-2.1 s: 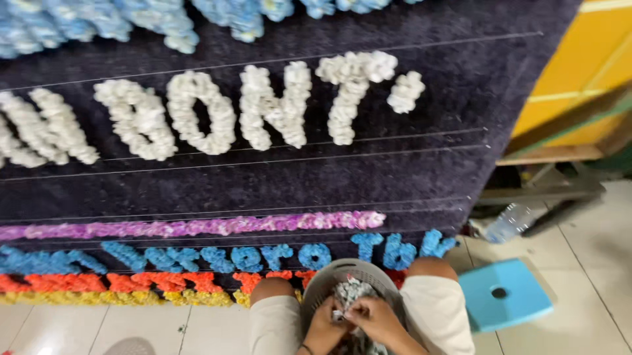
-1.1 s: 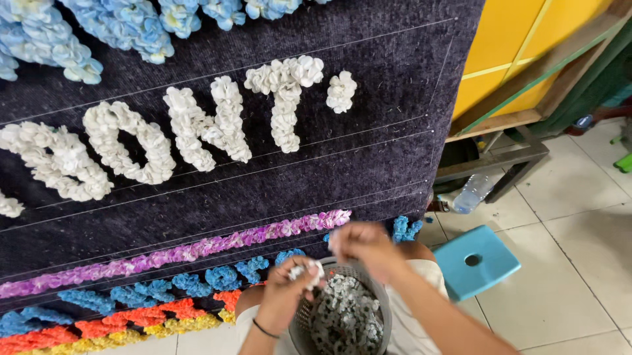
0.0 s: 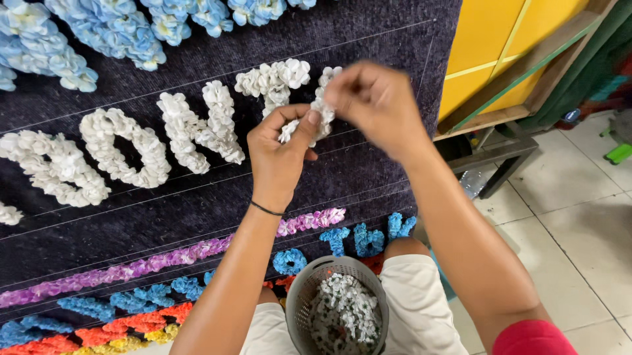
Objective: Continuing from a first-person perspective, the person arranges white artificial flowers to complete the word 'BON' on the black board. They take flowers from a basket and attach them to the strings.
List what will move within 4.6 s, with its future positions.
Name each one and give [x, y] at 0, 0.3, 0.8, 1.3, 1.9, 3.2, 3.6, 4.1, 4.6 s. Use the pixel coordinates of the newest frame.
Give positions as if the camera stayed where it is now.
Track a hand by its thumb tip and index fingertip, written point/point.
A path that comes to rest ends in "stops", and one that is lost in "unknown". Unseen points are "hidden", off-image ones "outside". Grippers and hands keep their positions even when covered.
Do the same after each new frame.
bunch of white artificial flowers: [291, 130] [319, 129] [295, 125] [303, 144] [298, 153] hidden hidden hidden hidden
white artificial flower: hidden hidden hidden hidden hidden [328, 134] [326, 125] [326, 112] [326, 112]
left hand: [318, 121]/[317, 118] [333, 128]/[330, 83] [320, 119]/[311, 86] [312, 129]/[321, 116] [309, 120]/[323, 114] [335, 152]/[327, 113] [302, 149]/[309, 142] [296, 135]/[312, 130] [338, 228]/[344, 224]
right hand: [328, 93]/[334, 93] [342, 68]/[343, 70] [331, 85]/[345, 90] [337, 62]/[342, 70] [338, 113]/[338, 116] [331, 133]/[331, 136] [328, 123]/[329, 124] [311, 155]/[320, 144] [331, 123]/[333, 124]

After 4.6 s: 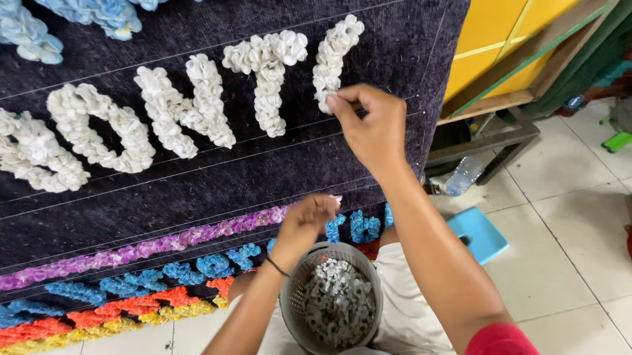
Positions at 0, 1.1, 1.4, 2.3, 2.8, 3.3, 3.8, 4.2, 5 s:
bunch of white artificial flowers: hidden hidden [322, 300] [289, 148] [294, 138] [295, 128] [292, 147] [301, 150] [312, 159]
left hand: [333, 214]/[339, 210] [366, 331]/[352, 325] [346, 309]/[344, 303] [317, 153]/[309, 132] [314, 139]/[316, 118] [310, 125]/[310, 102] [311, 145]/[310, 125] [318, 150]/[318, 126] [331, 158]/[335, 146]
right hand: [328, 104]/[330, 105] [335, 295]/[331, 302] [328, 303]/[330, 303] [332, 116]/[333, 114] [327, 121]/[342, 122] [335, 108]/[343, 112] [343, 134]/[343, 137] [336, 110]/[353, 115] [344, 110]/[361, 113]

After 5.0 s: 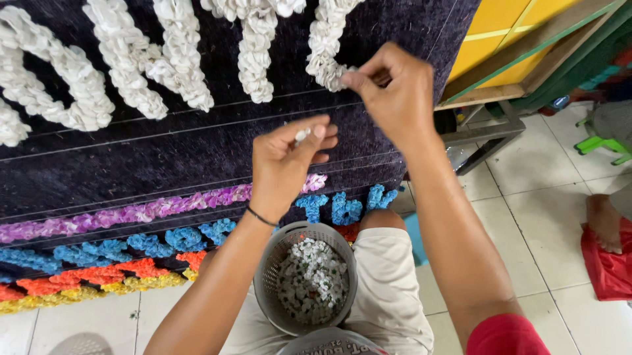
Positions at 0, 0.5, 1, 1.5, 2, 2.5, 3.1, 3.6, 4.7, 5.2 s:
bunch of white artificial flowers: hidden hidden hidden hidden hidden [300, 269] [293, 260] [298, 217] hidden [313, 133]
yellow artificial flower: hidden hidden hidden hidden [310, 285] [302, 279] [303, 264] [293, 228] [322, 119] hidden
white artificial flower: hidden [361, 85] [355, 72] stops
white artificial flower: hidden hidden hidden hidden hidden hidden hidden hidden [354, 91] [386, 2]
left hand: [324, 137]/[328, 124] [344, 181]/[327, 122] [342, 308]/[344, 293] [336, 324]/[334, 312] [314, 275]/[317, 278] [302, 276]/[305, 269] [301, 258]/[303, 257] [286, 227]/[294, 219] [310, 111]/[315, 102] [327, 132]/[343, 122]
right hand: [343, 83]/[361, 89] [360, 92]/[360, 97] [363, 117]/[379, 120] [318, 268]/[316, 273] [307, 279]/[305, 279] [321, 267]/[317, 264] [304, 259]/[313, 264] [354, 158]/[351, 153] [347, 99]/[350, 92] [387, 5]/[387, 2]

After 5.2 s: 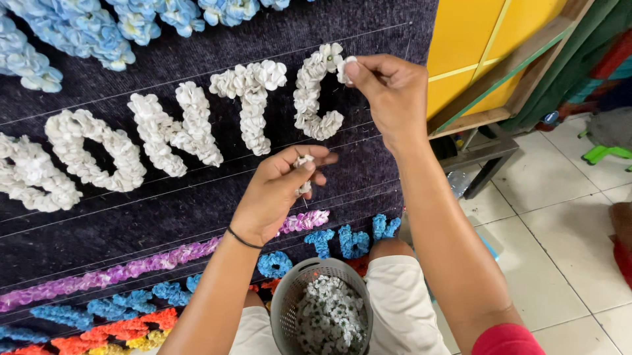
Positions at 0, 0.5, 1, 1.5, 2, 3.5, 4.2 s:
bunch of white artificial flowers: [304, 173] [297, 138] [295, 179] hidden hidden hidden hidden
left hand: [316, 171]/[329, 161] [311, 140]/[319, 131] [292, 174]/[307, 129] [296, 146]/[288, 102] [319, 230]/[332, 212] outside/[330, 334] [336, 316]/[334, 324]
right hand: [349, 71]/[349, 69] [340, 85]/[350, 93] [325, 108]/[326, 104] [301, 143]/[304, 145] [330, 94]/[338, 99] [339, 55]/[351, 69] [325, 318]/[326, 316]

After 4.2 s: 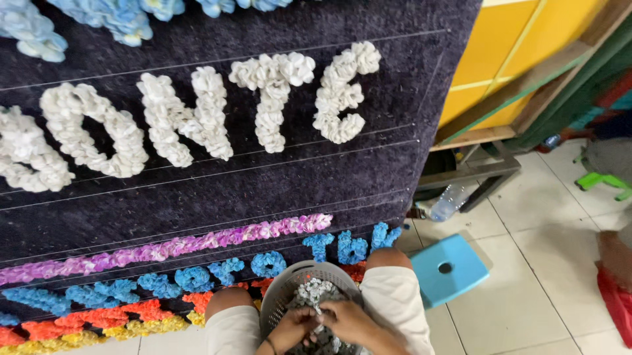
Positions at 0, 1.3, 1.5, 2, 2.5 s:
white artificial flower: hidden hidden hidden [306, 260] [374, 180]
left hand: [329, 319]/[326, 326] [314, 321]/[315, 324] [313, 321]/[315, 324] [307, 269]/[311, 261] [352, 224]/[352, 212]
right hand: [318, 320]/[320, 318] [372, 69]/[375, 66] [372, 64]/[391, 74] [348, 164]/[349, 165] [377, 179]/[375, 180]

